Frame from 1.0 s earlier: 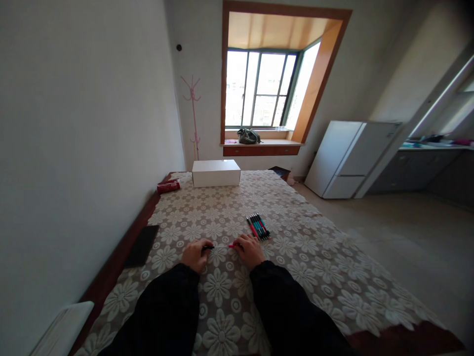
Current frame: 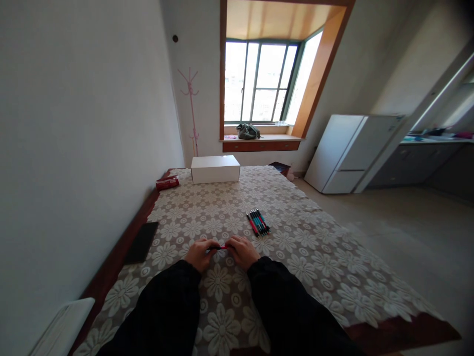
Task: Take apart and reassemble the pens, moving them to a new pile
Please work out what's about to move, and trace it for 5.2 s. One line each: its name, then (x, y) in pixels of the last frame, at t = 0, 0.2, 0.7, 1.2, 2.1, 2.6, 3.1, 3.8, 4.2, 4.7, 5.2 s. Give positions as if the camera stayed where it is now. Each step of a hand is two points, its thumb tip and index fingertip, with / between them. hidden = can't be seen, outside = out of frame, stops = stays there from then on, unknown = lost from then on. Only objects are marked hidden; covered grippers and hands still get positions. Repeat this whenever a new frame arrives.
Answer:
red pen: (224, 247) (223, 248) (223, 248) (224, 249) (224, 247) (224, 246) (225, 244) (224, 243) (235, 231) (252, 224) (251, 223)
black pen grip section: (216, 247) (215, 248) (215, 248) (217, 248) (218, 247) (218, 245) (218, 243) (217, 242) (229, 226) (249, 217) (248, 216)
left hand: (215, 251)/(220, 248) (215, 251)/(220, 247) (215, 252)/(221, 247) (215, 251)/(221, 249) (216, 246)/(217, 249) (214, 243)/(213, 247) (213, 245)/(214, 244) (211, 241)/(211, 244) (206, 238)/(205, 236) (211, 243)/(210, 243) (211, 244)/(211, 244)
right hand: (228, 249)/(225, 249) (228, 249)/(224, 249) (226, 250)/(224, 248) (227, 252)/(225, 247) (226, 249)/(226, 247) (227, 247)/(226, 247) (227, 246)/(226, 246) (228, 245)/(226, 244) (242, 236)/(243, 238) (254, 232)/(257, 236) (254, 231)/(259, 234)

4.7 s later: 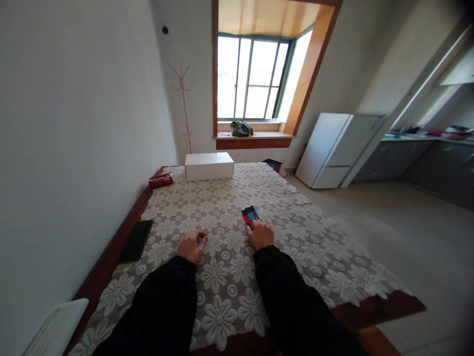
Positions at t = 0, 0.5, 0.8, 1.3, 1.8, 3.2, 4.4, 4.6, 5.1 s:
bunch of colored pens: (252, 216) (251, 215) (250, 215) (251, 217) (249, 216) (182, 218) (183, 224) (183, 224) (174, 224)
left hand: (206, 238)/(206, 239) (207, 240)/(206, 240) (207, 240)/(206, 240) (207, 241)/(207, 241) (208, 242)/(208, 240) (182, 223)/(184, 217) (187, 236)/(191, 228) (188, 236)/(190, 228) (187, 237)/(182, 224)
right hand: (248, 227)/(252, 230) (249, 226)/(253, 228) (250, 226)/(255, 225) (251, 226)/(258, 215) (248, 225)/(259, 212) (180, 224)/(181, 216) (190, 245)/(190, 239) (193, 244)/(192, 238) (226, 235)/(223, 230)

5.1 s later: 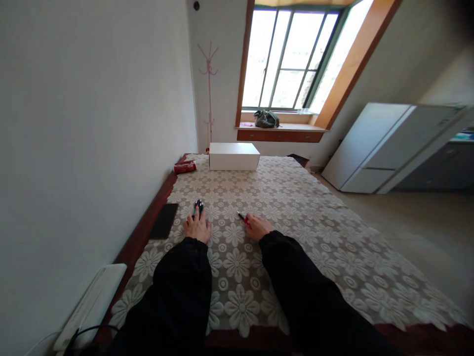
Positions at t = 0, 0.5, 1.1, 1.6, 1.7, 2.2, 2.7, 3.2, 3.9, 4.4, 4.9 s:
red pen: (245, 221) (243, 223) (243, 222) (243, 223) (243, 222) (243, 222) (244, 223) (244, 223) (241, 226) (241, 234) (242, 233)
black pen grip section: (241, 216) (238, 218) (237, 218) (238, 218) (237, 217) (238, 217) (238, 219) (238, 219) (234, 226) (234, 233) (234, 232)
left hand: (209, 223)/(205, 211) (213, 220)/(204, 207) (211, 222)/(204, 209) (209, 222)/(204, 210) (209, 222)/(204, 210) (209, 224)/(202, 210) (208, 224)/(201, 211) (208, 225)/(206, 211) (221, 225)/(222, 211) (233, 237)/(232, 234) (237, 237)/(236, 232)
right hand: (248, 227)/(244, 222) (248, 228)/(243, 223) (247, 228)/(242, 223) (247, 228)/(242, 223) (248, 228)/(242, 223) (248, 228)/(243, 223) (247, 228)/(242, 224) (247, 228)/(242, 224) (247, 227)/(243, 226) (241, 234)/(241, 235) (242, 237)/(242, 233)

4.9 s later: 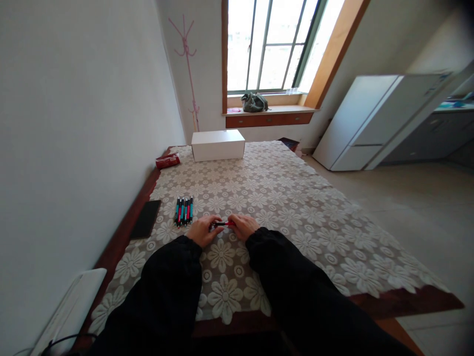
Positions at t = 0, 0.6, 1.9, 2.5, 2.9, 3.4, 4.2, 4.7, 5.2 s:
red pen: (227, 223) (227, 227) (233, 220) (233, 222) (232, 221) (235, 218) (233, 219) (234, 218) (241, 216)
black pen grip section: (220, 223) (221, 228) (214, 222) (218, 223) (218, 223) (213, 220) (211, 222) stops
left hand: (222, 228)/(221, 224) (220, 224)/(216, 234) (213, 221)/(215, 222) (218, 225)/(220, 224) (217, 225)/(220, 223) (212, 222)/(216, 220) (217, 227)/(216, 225) stops
right hand: (228, 227)/(228, 224) (228, 227)/(227, 225) (234, 221)/(231, 220) (229, 225)/(226, 223) (231, 222)/(231, 224) (235, 220)/(233, 222) (232, 222)/(232, 223) stops

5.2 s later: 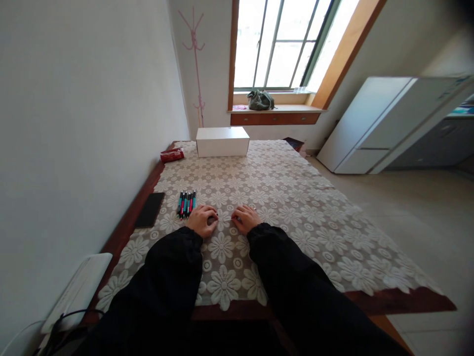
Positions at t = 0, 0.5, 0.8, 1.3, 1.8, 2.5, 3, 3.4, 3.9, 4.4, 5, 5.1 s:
red pen: (243, 212) (251, 210) (251, 210) (251, 210) (251, 210) (251, 210) (251, 210) (247, 211) (242, 212) (235, 214) stops
right hand: (233, 221)/(233, 221) (233, 219)/(231, 221) (233, 218)/(231, 220) (232, 218)/(231, 218) (233, 218)/(231, 218) (233, 219)/(230, 219) (230, 220)/(228, 221) (231, 221)/(230, 221) (245, 212)/(240, 210) (237, 216)/(235, 215) (230, 226)/(231, 225) (231, 224)/(232, 224)

